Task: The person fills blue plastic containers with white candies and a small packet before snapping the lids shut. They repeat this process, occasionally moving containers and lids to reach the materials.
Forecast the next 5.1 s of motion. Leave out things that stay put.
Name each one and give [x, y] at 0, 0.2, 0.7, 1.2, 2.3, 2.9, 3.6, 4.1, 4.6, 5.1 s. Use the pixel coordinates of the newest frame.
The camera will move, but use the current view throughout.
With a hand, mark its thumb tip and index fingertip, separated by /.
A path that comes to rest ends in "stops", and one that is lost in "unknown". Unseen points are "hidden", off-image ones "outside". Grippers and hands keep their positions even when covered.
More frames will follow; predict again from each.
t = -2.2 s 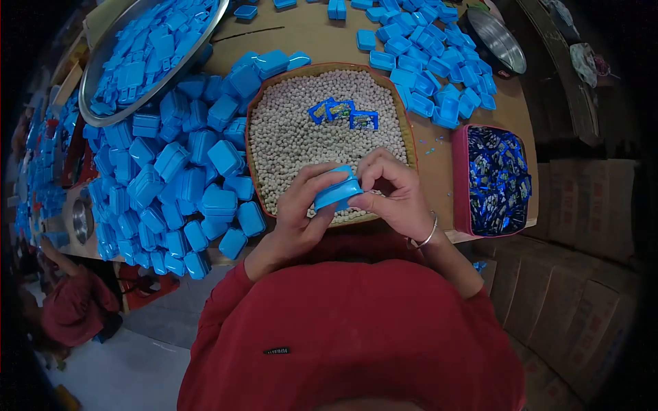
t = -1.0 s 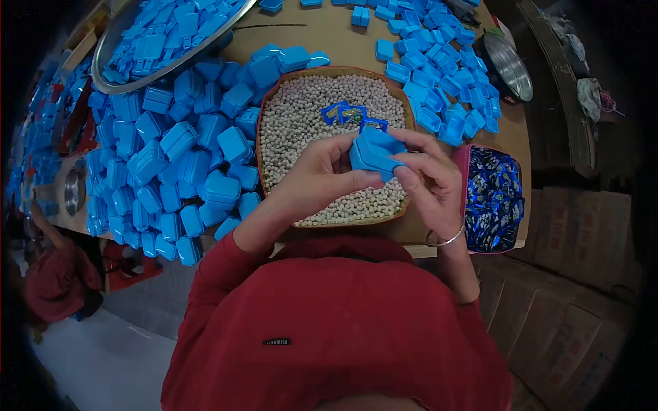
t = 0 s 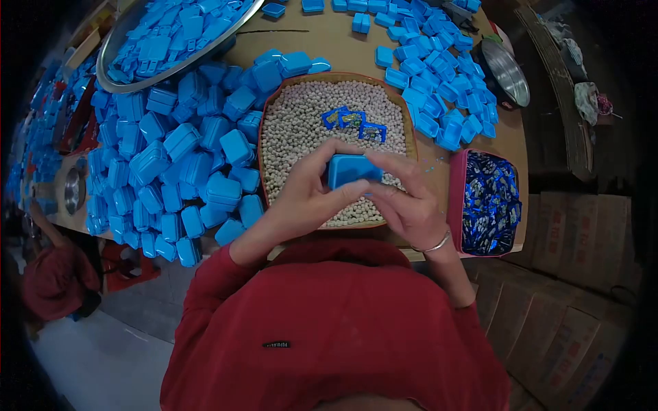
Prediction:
blue plastic container base: [347, 183] [332, 195] [318, 182] [315, 176] [316, 174] [326, 169] [330, 163] [333, 159] [328, 157] [323, 170]
blue plastic container tray: [354, 170] [335, 185] [319, 174] [315, 167] [313, 166] [323, 162] [326, 164] [328, 166] [327, 165] [323, 174]
small blue foil packet: [372, 132] [372, 132] [359, 115] [339, 161] [305, 165] [313, 160] hidden hidden hidden hidden
blue plastic lid with tabs: hidden hidden hidden hidden hidden [322, 121] [316, 170] [326, 176] [326, 174] [323, 179]
left hand: [361, 190]/[362, 158] [330, 189]/[337, 173] [319, 175]/[325, 160] [316, 160]/[322, 150] [319, 173]/[317, 154] [326, 181]/[320, 146] [321, 184]/[321, 155] [321, 187]/[326, 153] [335, 191]/[325, 140] [345, 180]/[344, 151]
right hand: [371, 193]/[368, 180] [355, 192]/[354, 173] [363, 129]/[357, 111] [349, 154]/[339, 142] [214, 31]/[200, 30] [330, 134]/[316, 113] [330, 186]/[319, 165] [342, 171]/[337, 147] [333, 179]/[342, 142] [337, 187]/[351, 167]

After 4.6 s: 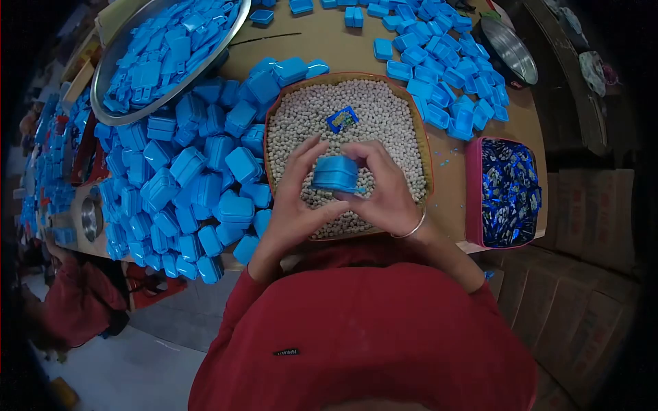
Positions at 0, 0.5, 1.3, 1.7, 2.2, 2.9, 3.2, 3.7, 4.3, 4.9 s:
blue plastic container base: [335, 165] [331, 179] [331, 184] [336, 192] [286, 150] [284, 153] [258, 142] [248, 125] [263, 148] [263, 148]
blue plastic container tray: [335, 175] [331, 184] [333, 185] [337, 192] [286, 150] [283, 152] [258, 142] [248, 124] [260, 144] [260, 144]
blue plastic lid with tabs: [335, 184] [332, 189] [334, 187] [338, 194] [286, 147] [283, 149] [258, 140] [246, 121] [256, 139] [256, 139]
blue plastic container base: [262, 16] [262, 16] [262, 16] [262, 16] [262, 16] [304, 31] [381, 158] [335, 185] [326, 181] [332, 185]
left hand: [345, 202]/[329, 151] [354, 190]/[350, 160] [348, 199]/[352, 163] [351, 200]/[349, 166] [299, 147]/[280, 124] [297, 141]/[268, 120] [276, 135]/[252, 123] [250, 124]/[228, 115] [312, 168]/[329, 162] [315, 166]/[335, 165]
right hand: [343, 189]/[347, 151] [347, 197]/[358, 178] [362, 193]/[363, 188] [361, 196]/[372, 193] [341, 89]/[345, 85] [313, 28]/[309, 33] [383, 158]/[389, 156] [346, 201]/[345, 195] [384, 178]/[376, 166] [353, 188]/[349, 172]

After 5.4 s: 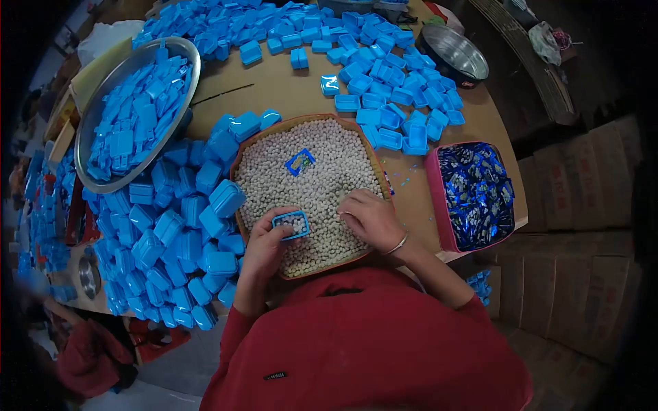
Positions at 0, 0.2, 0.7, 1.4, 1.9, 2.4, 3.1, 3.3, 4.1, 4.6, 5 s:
blue plastic container base: [291, 225] [288, 231] [287, 226] [281, 226] [281, 236] [300, 235] [304, 238] [301, 238] stops
blue plastic container tray: [329, 85] [329, 85] [320, 123] [300, 216] [292, 225] [298, 229] [302, 231] [300, 230] stops
handful of blue foil packets: hidden hidden hidden hidden hidden hidden [451, 164] [459, 164] [322, 183] stops
small blue foil packet: hidden hidden hidden hidden hidden hidden hidden hidden [400, 236] [400, 236] [406, 206]
left hand: [291, 226]/[297, 212] [295, 227]/[296, 217] [297, 228]/[292, 208] [301, 236]/[291, 207] [300, 241]/[291, 211] [300, 230]/[299, 217] [302, 234]/[303, 219] [299, 232]/[299, 217] stops
right hand: [349, 214]/[348, 210] [357, 175]/[357, 172] [321, 84]/[326, 78] [318, 223]/[307, 213] [311, 231]/[297, 216] [415, 189]/[423, 163] [443, 168]/[448, 157] [453, 166]/[457, 160] [412, 209]/[415, 198] [398, 199]/[400, 192] [388, 182]/[389, 176]

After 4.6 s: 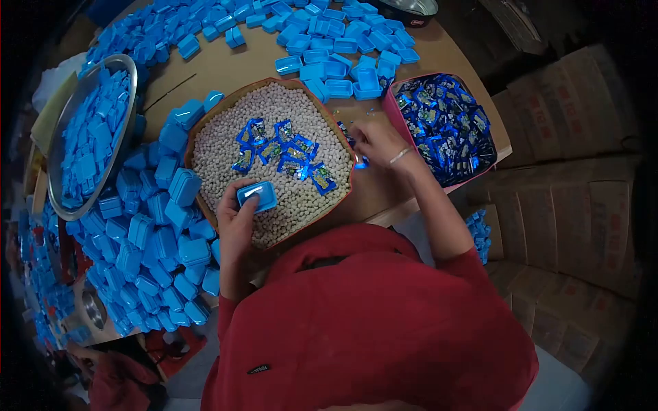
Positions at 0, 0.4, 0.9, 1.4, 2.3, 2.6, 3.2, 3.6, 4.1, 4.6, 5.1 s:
blue plastic container base: [258, 202] [256, 202] [260, 204] [251, 202] [255, 201] [251, 200] [264, 203] [275, 220] [242, 197] [248, 196] [240, 188]
blue plastic container tray: [257, 196] [256, 196] [259, 198] [251, 195] [255, 192] [251, 191] [263, 196] [273, 213] [239, 191] [245, 190] [235, 182]
small blue foil packet: [361, 161] [346, 139] [339, 172] [234, 209] [262, 192] [260, 193] [257, 202] [247, 241] [157, 225] [158, 217] [142, 220]
left hand: [255, 197]/[253, 183] [255, 199]/[251, 182] [257, 199]/[257, 182] [233, 187]/[249, 173] [233, 185]/[254, 174] [229, 185]/[251, 175] [242, 191]/[258, 177] [259, 214]/[266, 192] [246, 190]/[242, 174] [248, 189]/[246, 175] [253, 194]/[247, 174]
right hand: [359, 145]/[359, 138] [344, 131]/[344, 123] [347, 163]/[347, 157] [261, 197]/[250, 178] [405, 210]/[392, 206] [351, 129]/[353, 105] [394, 216]/[392, 208] [288, 207]/[287, 192] [241, 172]/[244, 159] [135, 121]/[132, 108] [246, 152]/[245, 148]

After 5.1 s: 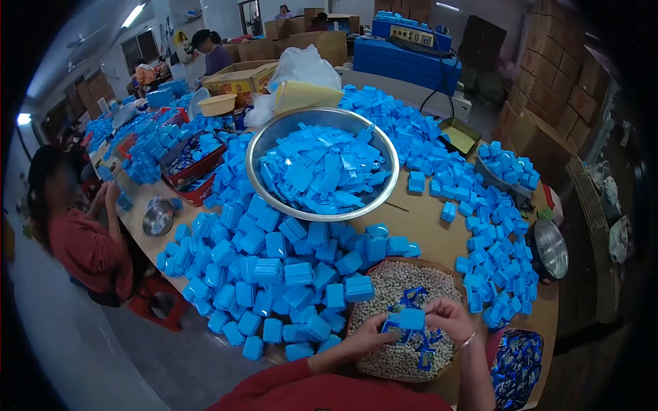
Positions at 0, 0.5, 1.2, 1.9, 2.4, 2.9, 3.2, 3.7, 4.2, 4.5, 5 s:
blue plastic container base: [393, 327] [418, 336] [425, 331] [432, 327] [435, 325] [430, 323] [433, 322] [416, 324] [422, 327] [420, 328] [406, 337]
blue plastic container tray: [393, 321] [423, 331] [429, 328] [428, 329] [430, 330] [425, 329] [429, 327] [420, 321] [420, 330] [417, 333] [406, 337]
small blue foil packet: [393, 320] [421, 331] hidden hidden hidden hidden hidden hidden hidden hidden hidden
blue plastic lid with tabs: [411, 319] [422, 344] [424, 339] [424, 337] [426, 337] [422, 336] [426, 335] [424, 317] [418, 334] [415, 338] [405, 339]
left hand: [399, 339]/[403, 323] [417, 354]/[431, 326] [424, 355]/[434, 325] [422, 340]/[427, 323] [422, 345]/[432, 325] [419, 341]/[430, 325] [424, 342]/[433, 324] [409, 315]/[420, 299] [425, 337]/[429, 310] [423, 340]/[428, 306] [393, 345]/[413, 325]
right hand: [427, 317]/[426, 314] [440, 344]/[442, 339] [443, 344]/[446, 340] [438, 344]/[442, 339] [437, 339]/[442, 327] [433, 339]/[438, 329] [434, 338]/[443, 326] [421, 327]/[436, 303] [413, 343]/[434, 324] [412, 344]/[435, 326] [403, 356]/[405, 351]

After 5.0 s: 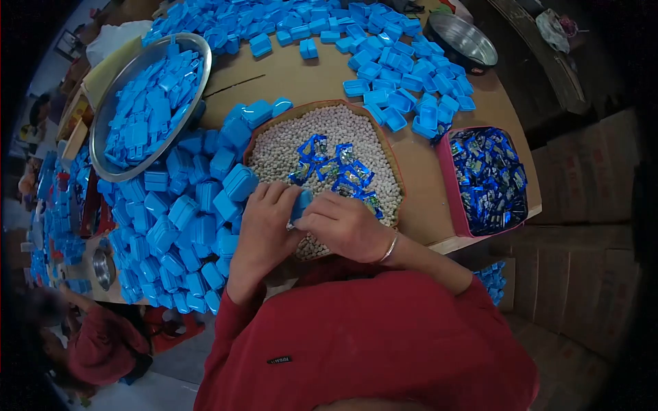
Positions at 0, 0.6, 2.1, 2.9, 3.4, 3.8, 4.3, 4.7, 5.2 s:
blue plastic container base: [300, 206] [320, 198] hidden hidden hidden hidden hidden hidden hidden
blue plastic container tray: [300, 206] [319, 205] hidden hidden hidden hidden hidden hidden hidden
blue plastic lid with tabs: [300, 209] [319, 212] hidden hidden hidden hidden hidden hidden hidden
blue plastic container base: [304, 48] [304, 48] [273, 130] [282, 224] [314, 217] [306, 216] [306, 210] [311, 205] [310, 200]
blue plastic container tray: [313, 47] [313, 47] [292, 138] [341, 137] stops
handful of white candies: hidden hidden hidden [327, 223] [317, 216] [308, 217] [310, 211] [312, 207] [310, 201]
blue plastic container tray: hidden hidden hidden [372, 100] [372, 100] [372, 100] [372, 100] [373, 95] [324, 192]
left hand: [297, 221]/[299, 187] [340, 210]/[326, 177] [282, 132]/[275, 117] [282, 230]/[276, 203] [314, 231]/[316, 201] [301, 227]/[307, 201] [309, 206]/[308, 197] [317, 215]/[314, 193] [325, 214]/[316, 182]
right hand: [312, 229]/[304, 224] [347, 204]/[351, 199] [289, 150]/[297, 140] [334, 230]/[327, 227] [325, 216]/[314, 208] [348, 213]/[342, 208] [402, 127]/[402, 127] [384, 101]/[381, 89] [331, 206]/[321, 182]

